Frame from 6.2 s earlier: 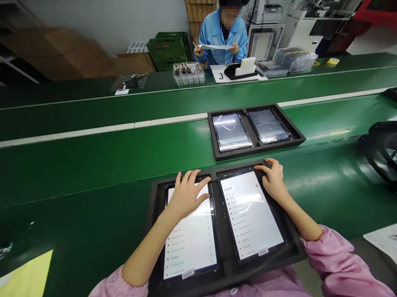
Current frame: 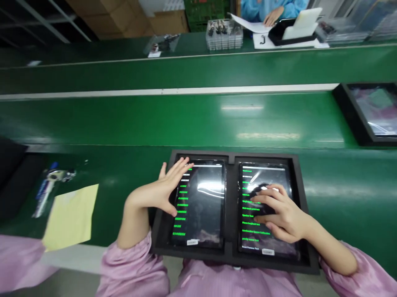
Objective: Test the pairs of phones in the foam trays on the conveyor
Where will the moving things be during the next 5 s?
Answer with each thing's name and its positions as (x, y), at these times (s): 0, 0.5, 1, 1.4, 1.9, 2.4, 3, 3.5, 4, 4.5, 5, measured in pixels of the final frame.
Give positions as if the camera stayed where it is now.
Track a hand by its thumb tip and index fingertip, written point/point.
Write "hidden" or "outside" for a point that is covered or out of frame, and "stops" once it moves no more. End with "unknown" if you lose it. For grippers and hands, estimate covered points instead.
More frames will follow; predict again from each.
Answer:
left hand: (180, 213)/(191, 164) (180, 222)/(197, 168) (177, 231)/(201, 177) (187, 226)/(194, 170) (195, 199)/(192, 166) (190, 187)/(189, 163) (210, 161)/(212, 158) (215, 177)/(214, 176) (212, 169)/(210, 169) (205, 162)/(206, 160) (211, 162)/(201, 161)
right hand: (268, 220)/(255, 222) (268, 218)/(255, 219) (269, 215)/(256, 217) (266, 217)/(256, 221) (272, 208)/(260, 209) (268, 204)/(257, 205) (287, 169)/(279, 163) (278, 174)/(270, 167) (290, 172)/(276, 175) (278, 163)/(275, 166) (265, 167)/(272, 164)

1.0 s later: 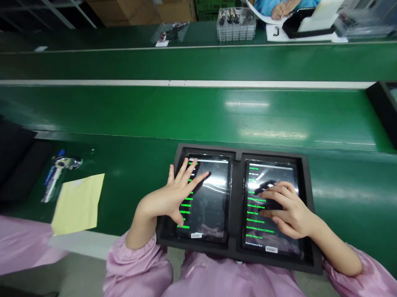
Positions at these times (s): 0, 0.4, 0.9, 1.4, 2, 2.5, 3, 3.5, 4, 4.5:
left hand: (180, 223)/(207, 172) (190, 219)/(200, 165) (199, 194)/(198, 160) (195, 181)/(195, 157) (217, 157)/(218, 154) (221, 173)/(220, 171) (218, 165)/(216, 164) (212, 157)/(211, 155) (218, 158)/(206, 156) (218, 153)/(208, 156)
right hand: (275, 213)/(262, 215) (272, 216)/(261, 219) (279, 207)/(266, 207) (275, 203)/(263, 203) (295, 169)/(286, 162) (287, 174)/(277, 166) (299, 172)/(283, 174) (286, 162)/(282, 165) (272, 166)/(280, 163) (271, 169)/(281, 162)

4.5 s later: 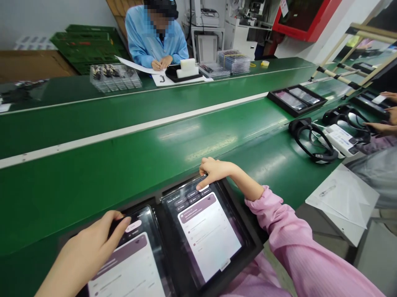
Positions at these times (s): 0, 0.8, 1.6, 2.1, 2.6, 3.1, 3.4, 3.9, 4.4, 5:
left hand: (127, 215)/(122, 224) (126, 216)/(122, 225) (137, 254)/(132, 217) (145, 225)/(141, 209) (154, 257)/(159, 213) (157, 239)/(165, 225) (157, 233)/(166, 223) (154, 228)/(164, 216) (154, 230)/(163, 218) (116, 220)/(122, 224)
right hand: (199, 191)/(204, 180) (200, 191)/(206, 179) (211, 225)/(188, 191) (202, 199)/(199, 199) (215, 208)/(219, 215) (226, 188)/(223, 188) (227, 189)/(223, 191) (228, 187)/(221, 187) (227, 187)/(221, 185) (218, 185)/(216, 186)

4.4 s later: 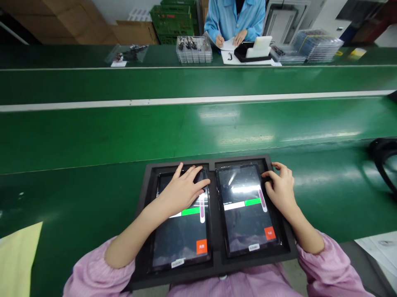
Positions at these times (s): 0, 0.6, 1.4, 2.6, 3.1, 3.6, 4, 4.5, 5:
black foam tray with two tablets: (215, 214) (215, 214) (215, 214) (215, 214) (215, 214) (214, 188) (206, 154) (207, 128) (207, 128)
left hand: (201, 188)/(207, 182) (179, 168)/(180, 173) (154, 175)/(167, 171) (107, 148)/(120, 148) (131, 229)/(127, 216) (163, 236)/(160, 219) (159, 189)/(158, 174) (184, 121)/(182, 115) (209, 108)/(206, 107)
right hand: (270, 181)/(263, 177) (267, 176)/(263, 176) (268, 178)/(268, 190) (271, 175)/(266, 182) (255, 253)/(247, 236) (243, 236)/(234, 227) (226, 189)/(220, 172) (245, 114)/(243, 113) (247, 114)/(242, 113)

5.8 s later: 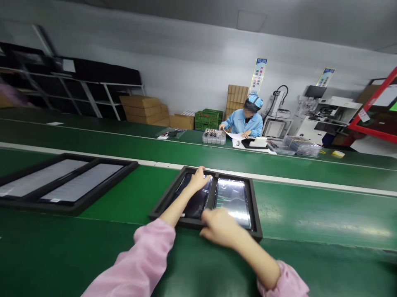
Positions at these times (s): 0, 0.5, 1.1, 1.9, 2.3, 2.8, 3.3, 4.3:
black foam tray with two tablets: (62, 181) (67, 182) (153, 211) outside outside outside outside outside
left hand: (208, 176)/(205, 171) (108, 199)/(84, 201) (188, 262)/(184, 263) unknown
right hand: (209, 229)/(209, 224) (190, 243)/(199, 244) (203, 230)/(198, 227) (256, 294)/(254, 275) outside outside outside outside

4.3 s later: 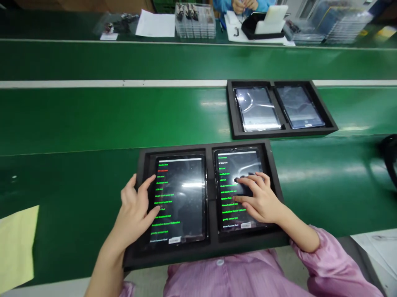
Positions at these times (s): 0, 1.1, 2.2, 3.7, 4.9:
left hand: (159, 202)/(152, 178) (153, 191)/(138, 173) (196, 167)/(201, 159) (187, 156)/(189, 155) (192, 160)/(187, 156)
right hand: (246, 202)/(234, 200) (253, 196)/(242, 187) (246, 163)/(243, 157) (254, 154)/(247, 162) (251, 148)/(252, 154)

